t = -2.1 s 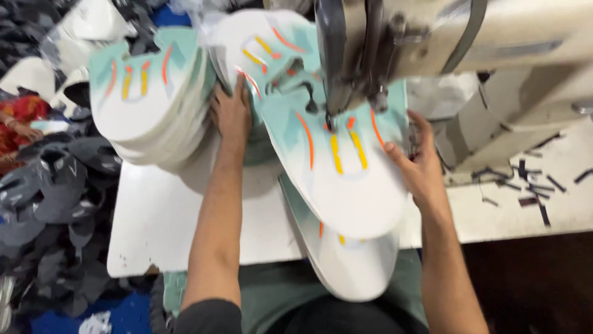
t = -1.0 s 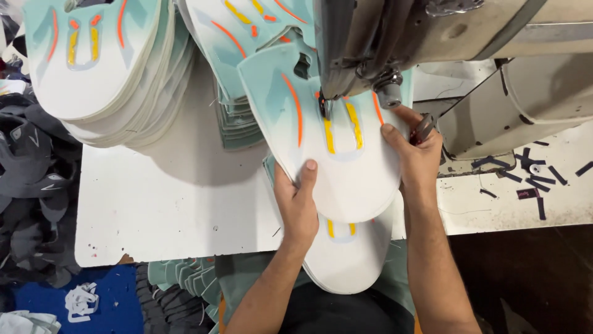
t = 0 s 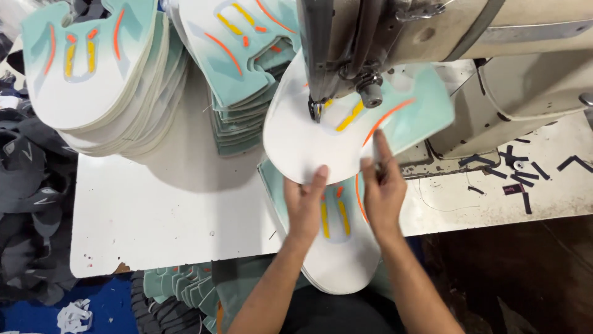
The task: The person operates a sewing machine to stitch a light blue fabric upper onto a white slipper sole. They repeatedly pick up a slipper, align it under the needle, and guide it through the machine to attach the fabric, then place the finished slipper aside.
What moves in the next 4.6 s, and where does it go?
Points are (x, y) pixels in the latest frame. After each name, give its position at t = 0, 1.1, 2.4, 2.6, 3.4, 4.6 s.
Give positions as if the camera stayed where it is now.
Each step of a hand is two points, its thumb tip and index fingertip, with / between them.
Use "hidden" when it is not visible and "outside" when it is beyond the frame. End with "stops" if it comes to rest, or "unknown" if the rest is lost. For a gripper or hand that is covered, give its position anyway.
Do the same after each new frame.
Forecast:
mint and white shoe upper: (341, 109) (341, 129) (313, 90) (313, 90) (313, 90) (298, 70)
mint and white shoe upper: (335, 219) (335, 219) (335, 218) (334, 221) (337, 168) (338, 133)
metal thread snips: (379, 171) hidden (385, 231) (390, 231) (421, 167) hidden
left hand: (323, 171)/(313, 153) (296, 194)/(280, 176) (303, 230)/(274, 205) (312, 242)/(274, 212) (297, 176)/(294, 155) (275, 85)/(260, 61)
right hand: (365, 158)/(381, 134) (368, 219)/(357, 191) (371, 227)/(385, 201) (376, 227)/(384, 205) (389, 169)/(389, 148) (364, 95)/(369, 88)

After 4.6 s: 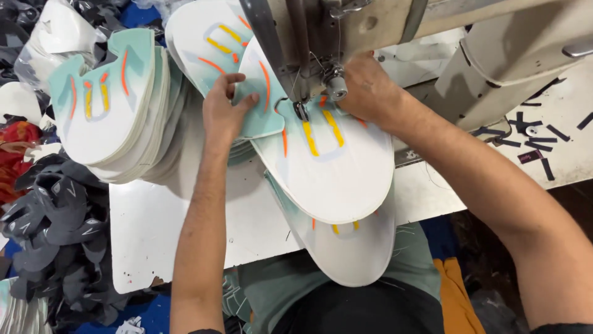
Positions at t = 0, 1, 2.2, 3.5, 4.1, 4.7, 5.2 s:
mint and white shoe upper: (273, 82) (256, 66) (207, 42) stops
mint and white shoe upper: (322, 135) (322, 135) (313, 139) (322, 110) (318, 104) (317, 112) (311, 110)
metal thread snips: hidden hidden (384, 131) (346, 187) (403, 187) hidden hidden
left hand: (255, 99)/(239, 79) (239, 87)/(228, 72) (297, 180)/(284, 162) (302, 161)/(306, 155) (291, 154)/(298, 149) (293, 159)/(299, 154) (283, 156)/(289, 151)
right hand: (339, 92)/(343, 85) (320, 93)/(307, 71) (348, 136)/(348, 121) (332, 178)/(341, 144) (377, 170)/(370, 152) (360, 146)/(361, 113) (354, 146)/(353, 114)

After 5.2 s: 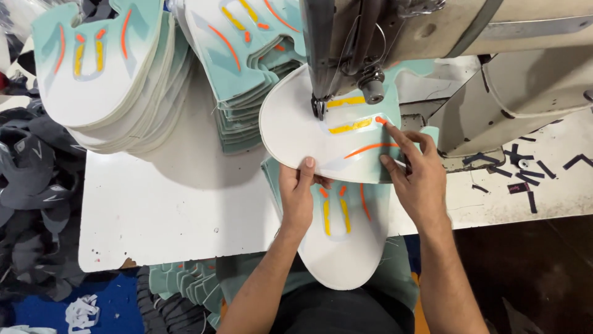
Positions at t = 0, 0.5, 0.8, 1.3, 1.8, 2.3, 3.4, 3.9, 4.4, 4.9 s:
mint and white shoe upper: (348, 113) (347, 118) (349, 132) (343, 131) (333, 112) (322, 92) (322, 92) (322, 92) (322, 92) (300, 68)
mint and white shoe upper: (336, 217) (336, 217) (336, 217) (336, 217) (336, 217) (344, 224) (344, 207) (341, 171) (344, 144) (343, 142)
metal thread snips: hidden (375, 189) (340, 221) (424, 168) (425, 122) (411, 211) (422, 202) (426, 165) (431, 130) hidden
left hand: (308, 157)/(312, 151) (292, 140)/(299, 140) (309, 191)/(300, 181) (275, 178)/(266, 163) (266, 142)/(258, 127) (294, 219)/(269, 199) (298, 210)/(296, 188) (296, 167)/(296, 151) (297, 144)/(293, 129) (282, 72)/(256, 40)
right hand: (382, 156)/(389, 124) (376, 189)/(372, 153) (346, 225)/(338, 177) (393, 167)/(408, 129) (390, 121)/(395, 103) (399, 211)/(408, 193) (387, 201)/(391, 189) (391, 164)/(393, 147) (405, 132)/(403, 121) (369, 103)/(381, 97)

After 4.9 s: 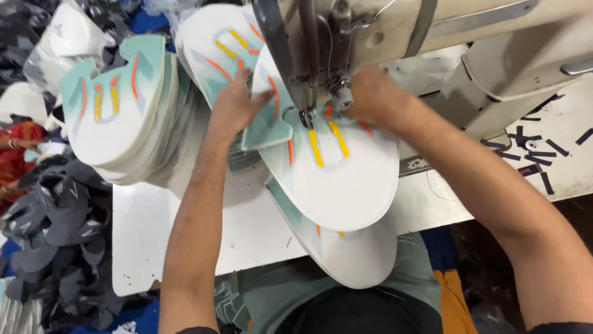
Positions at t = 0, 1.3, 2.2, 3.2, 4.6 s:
mint and white shoe upper: (281, 82) (230, 44) (230, 53) stops
mint and white shoe upper: (327, 144) (327, 144) (325, 149) (327, 125) (327, 125)
metal thread snips: hidden hidden (397, 148) (403, 160) (402, 177)
stack of mint and white shoe uppers: (125, 113) (125, 113) (125, 113) (125, 113) (135, 204)
left hand: (267, 87)/(240, 62) (227, 87)/(215, 60) (299, 182)/(292, 163) (241, 166)/(225, 154) (148, 129)/(136, 143)
right hand: (349, 107)/(360, 101) (366, 86)/(374, 75) (364, 149)/(365, 130) (385, 158)/(383, 148) (385, 178)/(385, 175)

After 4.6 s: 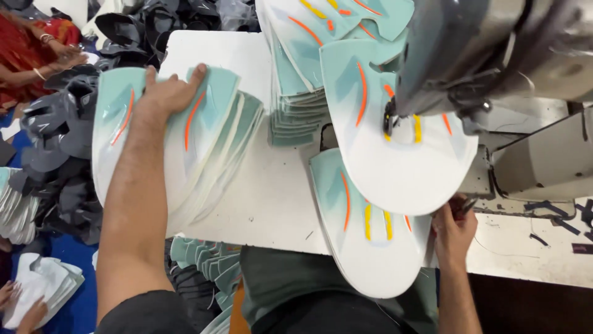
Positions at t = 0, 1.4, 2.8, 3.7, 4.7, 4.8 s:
mint and white shoe upper: (322, 9) (243, 8) (213, 4) stops
mint and white shoe upper: (403, 128) (403, 128) (416, 119) (428, 118) (441, 137) (440, 138)
metal thread snips: (465, 207) (459, 203) (494, 103) (462, 193) (418, 232) (434, 221)
stack of mint and white shoe uppers: (301, 72) (264, 42) (256, 48) stops
left hand: (203, 71)/(184, 82) (307, 38)/(299, 5) (391, 175)/(390, 161) (390, 178)/(382, 161) (362, 194)/(351, 177) (353, 188)/(340, 167)
right hand: (443, 201)/(444, 197) (436, 199)/(435, 195) (468, 107)/(470, 93) (435, 176)/(448, 159) (408, 235)/(412, 204) (442, 222)/(446, 199)

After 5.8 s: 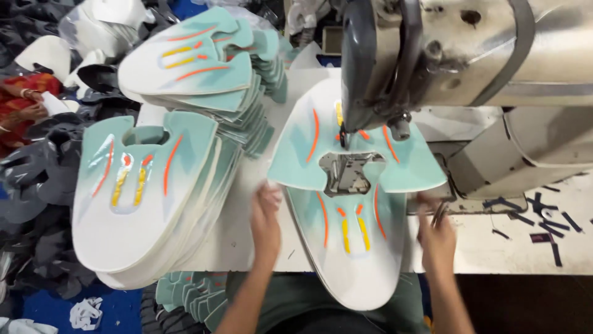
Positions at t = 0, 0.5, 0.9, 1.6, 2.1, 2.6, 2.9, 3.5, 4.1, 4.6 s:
mint and white shoe upper: (347, 122) (347, 122) (347, 122) (347, 122) (333, 106) (315, 60) (179, 44) (178, 55) stops
mint and white shoe upper: (355, 235) (354, 224) (360, 203) (355, 171) (360, 166) (360, 166) (360, 166) (350, 171) (353, 141) (355, 131)
metal thread snips: (438, 215) (419, 238) (440, 209) (433, 169) hidden hidden hidden (426, 168) (424, 128) (424, 131)
left hand: (274, 200)/(269, 187) (325, 247)/(309, 217) (317, 205)/(317, 195) (315, 172)/(313, 161) (292, 96)/(272, 81) (283, 82)/(274, 60) (189, 88)/(164, 62) (317, 201)/(307, 177) (319, 166)/(313, 153) (310, 142)/(309, 132)
right hand: (420, 208)/(421, 198) (398, 242)/(412, 225) (404, 210)/(401, 200) (399, 174)/(397, 164) (413, 113)/(415, 112) (365, 118)/(363, 89) (430, 148)/(440, 134) (391, 167)/(391, 151) (394, 133)/(396, 121) (398, 132)/(400, 118)

